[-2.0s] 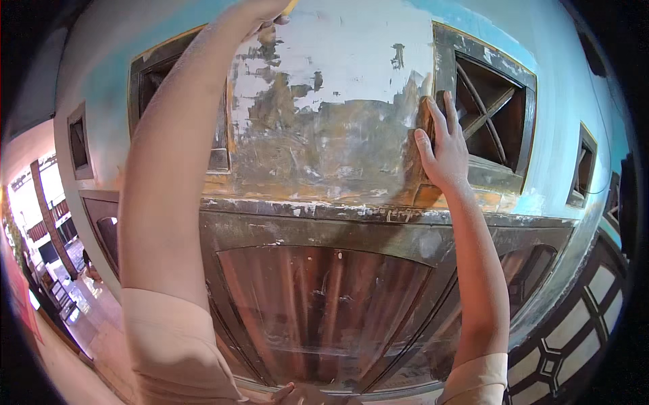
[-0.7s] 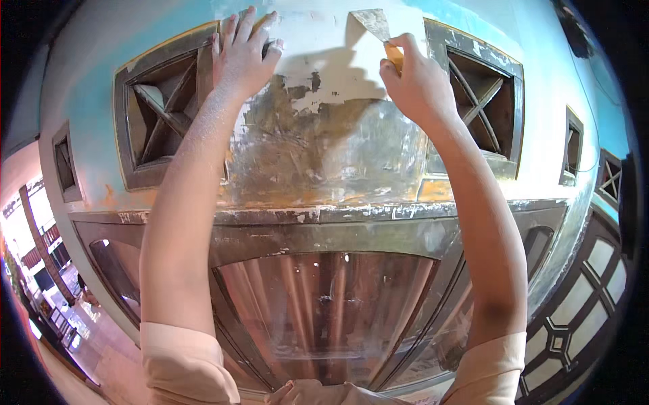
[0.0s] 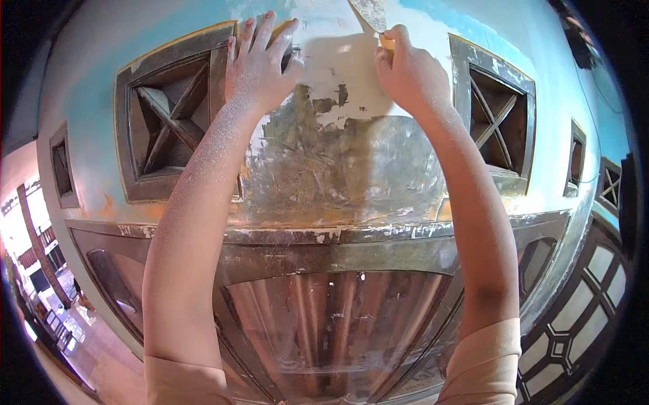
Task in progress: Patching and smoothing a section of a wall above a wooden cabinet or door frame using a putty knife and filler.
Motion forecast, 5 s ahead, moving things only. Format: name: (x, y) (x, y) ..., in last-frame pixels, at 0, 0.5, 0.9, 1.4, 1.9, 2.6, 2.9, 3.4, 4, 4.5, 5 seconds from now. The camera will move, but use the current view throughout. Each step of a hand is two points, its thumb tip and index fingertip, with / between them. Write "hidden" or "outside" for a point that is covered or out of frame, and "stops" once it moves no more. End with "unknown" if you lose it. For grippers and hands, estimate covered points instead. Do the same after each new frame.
putty knife with yellow handle: (379, 30) (406, 24) (414, 62) (414, 163) (399, 189) (411, 168) (415, 185) (403, 191) (390, 184) (392, 173) (396, 169)
left hand: (296, 54)/(294, 19) (292, 53)/(294, 21) (291, 57)/(290, 24) (285, 58)/(285, 24) (290, 58)/(281, 26) stops
right hand: (384, 49)/(393, 37) (407, 48)/(416, 34) (415, 94)/(423, 78) (426, 198)/(426, 172) (400, 225)/(400, 207) (399, 207)/(409, 185) (400, 216)/(410, 193) (391, 227)/(400, 203) (382, 218)/(390, 195) (382, 211)/(391, 186) (384, 209)/(392, 185)

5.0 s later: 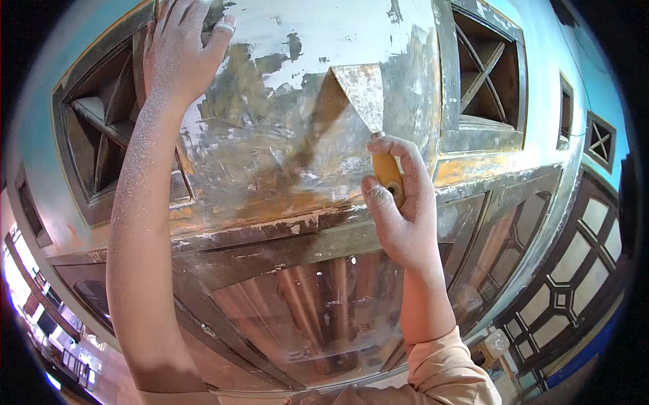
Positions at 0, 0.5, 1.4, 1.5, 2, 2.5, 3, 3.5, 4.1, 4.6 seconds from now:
putty knife with yellow handle: (375, 132) (369, 140) (352, 147) (349, 134) (331, 165) (336, 153) (321, 155) (344, 162) (444, 122) (434, 103)
left hand: (221, 22)/outside (218, 21)/outside (223, 21)/outside (220, 21)/outside (223, 26)/outside (223, 27)/outside (230, 27)/outside (225, 26)/outside (217, 31)/outside (304, 36)/outside
right hand: (367, 183)/(373, 152) (361, 188)/(366, 156) (347, 195)/(353, 160) (340, 191)/(345, 157) (325, 209)/(330, 177) (333, 201)/(336, 170) (314, 205)/(320, 172) (338, 212)/(342, 173) (444, 164)/(450, 123) (436, 135)/(438, 87)

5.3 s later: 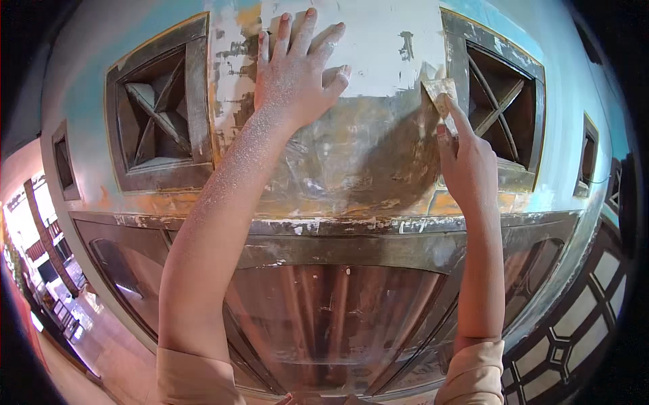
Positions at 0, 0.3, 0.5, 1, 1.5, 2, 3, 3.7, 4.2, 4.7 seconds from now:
putty knife with yellow handle: (446, 113) (446, 105) (450, 92) (447, 110) (454, 93) (453, 106) (449, 92) (450, 79) (446, 80) (453, 74)
right hand: (443, 127)/(448, 98) (446, 115)/(449, 91) (449, 111)/(453, 84) (452, 120)/(449, 95) (458, 109)/(454, 87) (460, 116)/(454, 94) (458, 110)/(450, 87) (455, 94)/(448, 73) (453, 90)/(448, 78) (459, 85)/(446, 65)

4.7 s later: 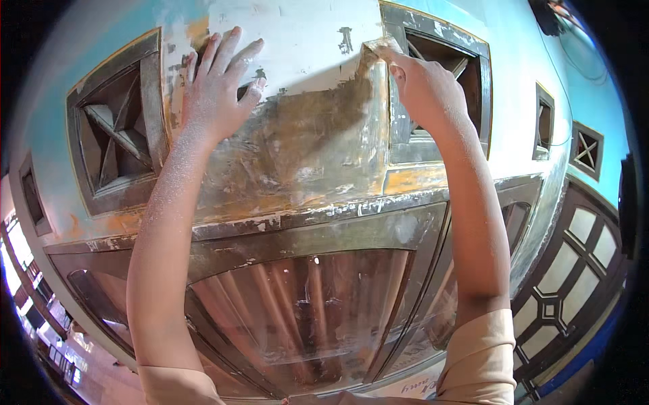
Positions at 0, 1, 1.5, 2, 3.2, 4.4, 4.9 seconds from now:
putty knife with yellow handle: (391, 61) (386, 54) (392, 46) (384, 43) (380, 29) (376, 16) (378, 42)
right hand: (398, 70)/(384, 53) (396, 65)/(383, 49) (396, 55)/(386, 40) (393, 50)/(384, 35) (390, 33)/(381, 22) (390, 15)/(383, 8) (392, 49)/(381, 32)

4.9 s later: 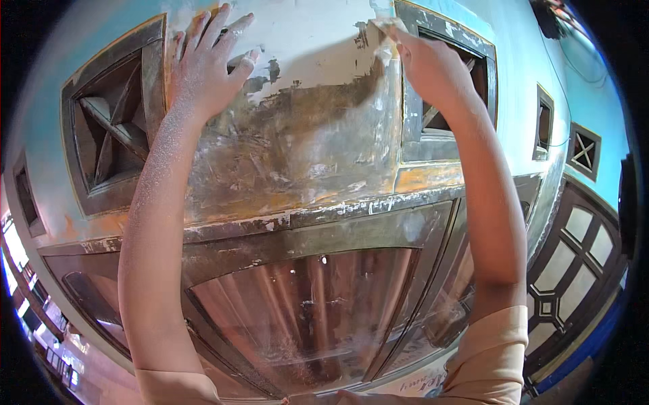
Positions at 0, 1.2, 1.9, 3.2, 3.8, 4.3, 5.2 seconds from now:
putty knife with yellow handle: (392, 39) (382, 29) (374, 10) (379, 38) (372, 10) outside (386, 135)
left hand: (247, 52)/(253, 16) (249, 50)/(253, 13) (244, 56)/(243, 18) (242, 61)/(244, 23) (245, 65)/(245, 24) stops
right hand: (407, 48)/(395, 30) (397, 31)/(385, 16) (385, 1)/outside (386, 44)/(371, 21) (376, 6)/outside outside (384, 146)/(375, 115)

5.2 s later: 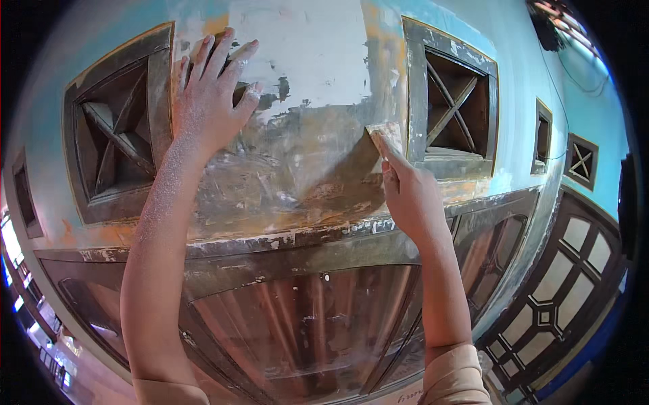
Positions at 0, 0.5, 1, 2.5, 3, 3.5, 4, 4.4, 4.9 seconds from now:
putty knife with yellow handle: (390, 155) (381, 116) (381, 80) (378, 9) (377, 4) (388, 88) (379, 154) (370, 109) (371, 71)
left hand: (249, 82)/(252, 43) (224, 46)/(237, 17) (223, 13)/outside outside outside (219, 3)/outside unknown
right hand: (388, 166)/(380, 135) (381, 125)/(375, 100) (380, 87)/(371, 69) (372, 2)/outside outside (393, 97)/(382, 67) (375, 166)/(373, 132) (371, 118)/(366, 97) (371, 68)/(364, 51)

